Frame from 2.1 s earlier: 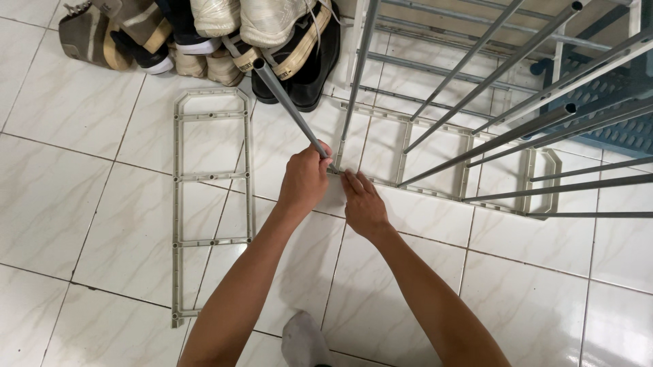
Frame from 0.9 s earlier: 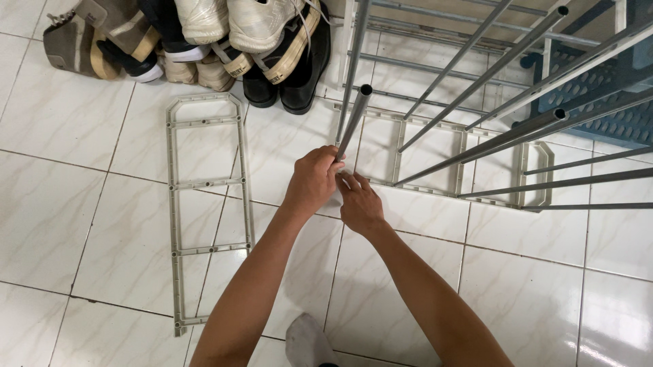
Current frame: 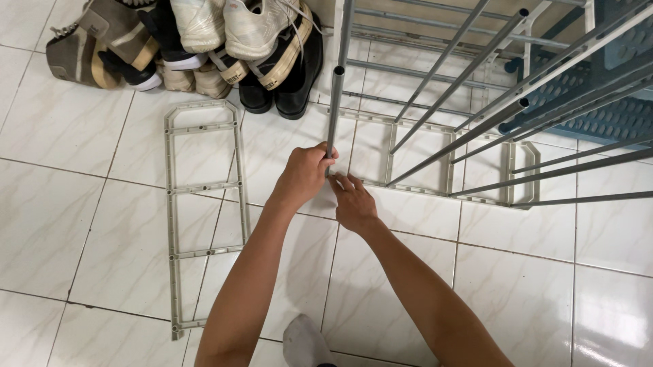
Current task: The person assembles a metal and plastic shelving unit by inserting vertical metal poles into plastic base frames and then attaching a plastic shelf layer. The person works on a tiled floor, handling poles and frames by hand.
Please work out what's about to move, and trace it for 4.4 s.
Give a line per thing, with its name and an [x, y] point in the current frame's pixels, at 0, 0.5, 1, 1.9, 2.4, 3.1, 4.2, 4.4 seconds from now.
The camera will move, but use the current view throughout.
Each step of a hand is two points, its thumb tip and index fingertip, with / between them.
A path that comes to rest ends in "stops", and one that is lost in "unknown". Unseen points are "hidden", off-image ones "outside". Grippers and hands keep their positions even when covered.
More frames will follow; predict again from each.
gray metal pole: [334, 117] [337, 121] [332, 115] [338, 109] [335, 111] [339, 107] [361, 108] [361, 108]
white plastic ladder-shaped frame: [206, 216] [206, 216] [206, 216] [206, 216] [206, 216] [206, 216] [194, 230] [191, 233]
left hand: [330, 158]/[334, 157] [333, 157]/[332, 155] [332, 156]/[336, 151] [332, 153]/[332, 153] [333, 156]/[335, 153] [332, 160]/[333, 154] [252, 223]/[235, 222] [245, 225]/[235, 224]
right hand: [345, 208]/[332, 176] [344, 205]/[336, 185] [346, 207]/[332, 176] [343, 203]/[335, 179] [346, 201]/[332, 172] [336, 206]/[336, 183] [291, 229]/[284, 208] [289, 227]/[281, 205]

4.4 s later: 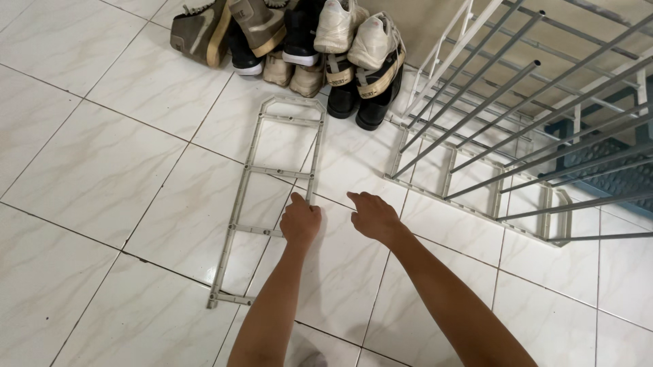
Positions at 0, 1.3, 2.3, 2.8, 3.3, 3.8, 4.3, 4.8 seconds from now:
white plastic ladder-shaped frame: [271, 200] [437, 193] [517, 252] [490, 258] [481, 264] [474, 254] [467, 258] [467, 258]
left hand: [313, 207]/[302, 204] [398, 243]/[412, 236] [475, 259]/[467, 256] [464, 269]/[464, 261] [458, 271]/[458, 259] [453, 259]/[454, 244] [456, 216]/[455, 207] [466, 182]/[460, 180]
right hand: [357, 215]/[351, 195] [424, 227]/[439, 210] [533, 269]/[530, 276] [507, 273]/[521, 268] [496, 274]/[508, 267] [495, 267]/[506, 263] [536, 226]/[531, 231] [513, 204]/[518, 207]

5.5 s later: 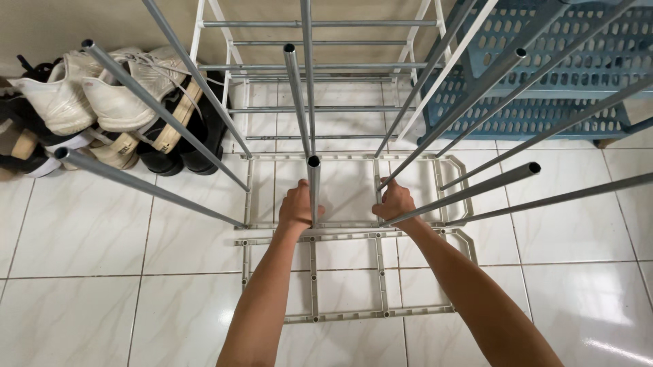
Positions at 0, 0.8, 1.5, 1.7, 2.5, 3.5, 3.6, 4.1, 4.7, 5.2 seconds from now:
gray metal pole: [151, 190] outside outside outside outside outside outside outside outside [153, 315]
white plastic frame with gray poles: [352, 190] [370, 189] [388, 200] [397, 196] [365, 199] [364, 177] [365, 176] [386, 170] [425, 179] [436, 198]
left hand: [318, 211]/[308, 194] [319, 220]/[307, 191] [331, 237]/[316, 199] [331, 235]/[314, 196] [300, 247]/[283, 203] [288, 221]/[290, 198] [288, 218]/[296, 198] [288, 213]/[292, 201] [298, 197]/[304, 175] [304, 207]/[315, 178]
right hand: [378, 207]/[385, 181] [401, 217]/[412, 168] [431, 242]/[453, 188] [431, 233]/[463, 189] [417, 241]/[413, 226] [418, 217]/[392, 213] [424, 214]/[392, 212] [459, 222]/[415, 214] [523, 232]/[451, 202] [502, 253]/[447, 204]

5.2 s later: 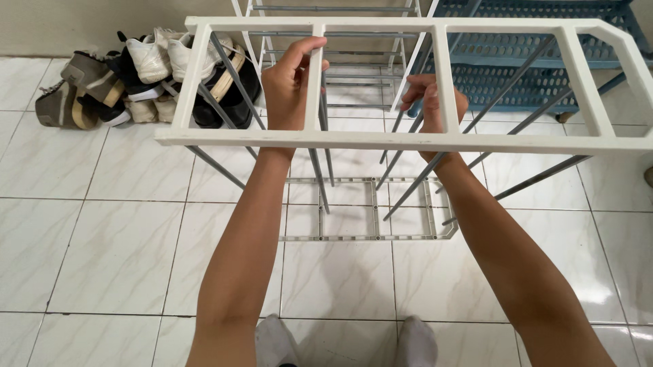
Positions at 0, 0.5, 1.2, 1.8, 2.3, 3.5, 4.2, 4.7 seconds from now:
gray metal pole: [241, 90] [241, 106] [258, 96] [236, 121] [226, 118] stops
white plastic frame with gray poles: [403, 84] [395, 99] [405, 92] [389, 117] [383, 121] [381, 110] stops
left hand: [320, 63]/[327, 41] [309, 97]/[312, 90] [337, 167]/[331, 161] [327, 197]/[326, 191] [311, 183]/[318, 182] [318, 193]/[318, 192] [318, 190]/[319, 188] [319, 198]/[319, 199]
right hand: [432, 89]/[409, 84] [424, 105]/[404, 102] [395, 155]/[394, 151] [376, 183]/[375, 180] [378, 184]/[376, 183] [376, 191]/[373, 188] stops

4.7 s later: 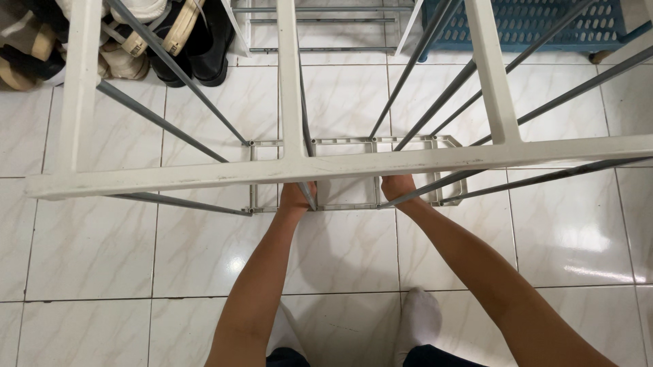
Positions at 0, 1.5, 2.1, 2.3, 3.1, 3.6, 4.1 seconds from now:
gray metal pole: [182, 73] [180, 74] [183, 72] [183, 74] [183, 69] [177, 70] [164, 37]
white plastic frame with gray poles: [388, 66] [377, 75] [391, 77] [391, 78] [383, 70] [373, 60] [359, 39]
left hand: [310, 177]/[310, 178] [315, 173]/[313, 166] [316, 172]/[311, 163] [313, 175]/[313, 166] [302, 201]/[297, 198] [355, 234]/[354, 217] [339, 205]/[344, 197]
right hand: [384, 168]/[380, 166] [378, 171]/[376, 171] [374, 174]/[374, 169] [376, 174]/[375, 170] [392, 202]/[382, 191] [381, 208]/[378, 205] [366, 201]/[365, 197]

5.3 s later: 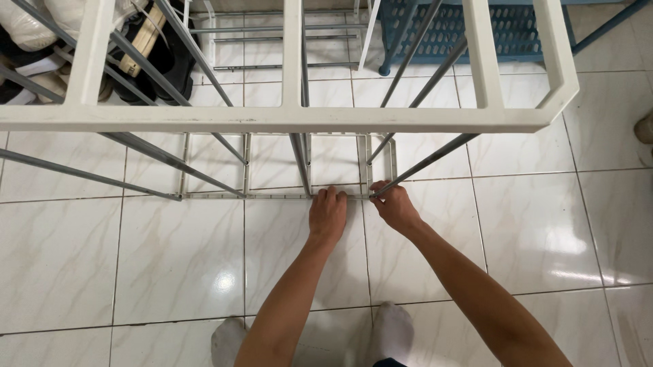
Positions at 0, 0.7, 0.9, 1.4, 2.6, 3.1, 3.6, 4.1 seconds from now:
gray metal pole: [107, 69] [125, 85] [119, 85] hidden hidden hidden hidden hidden
white plastic frame with gray poles: [265, 41] [276, 66] [275, 66] [281, 77] [274, 86] [276, 85] [281, 93] [276, 96]
left hand: [338, 204]/[340, 195] [350, 202]/[348, 192] [366, 207]/[358, 178] [366, 207]/[348, 167] [366, 207]/[346, 170] [365, 205]/[346, 169] [361, 202]/[360, 185] [358, 197]/[360, 184]
right hand: [372, 198]/[371, 189] [381, 180]/[384, 173] [377, 172]/[377, 171] [369, 171]/[369, 166] [371, 164]/[369, 161] stops

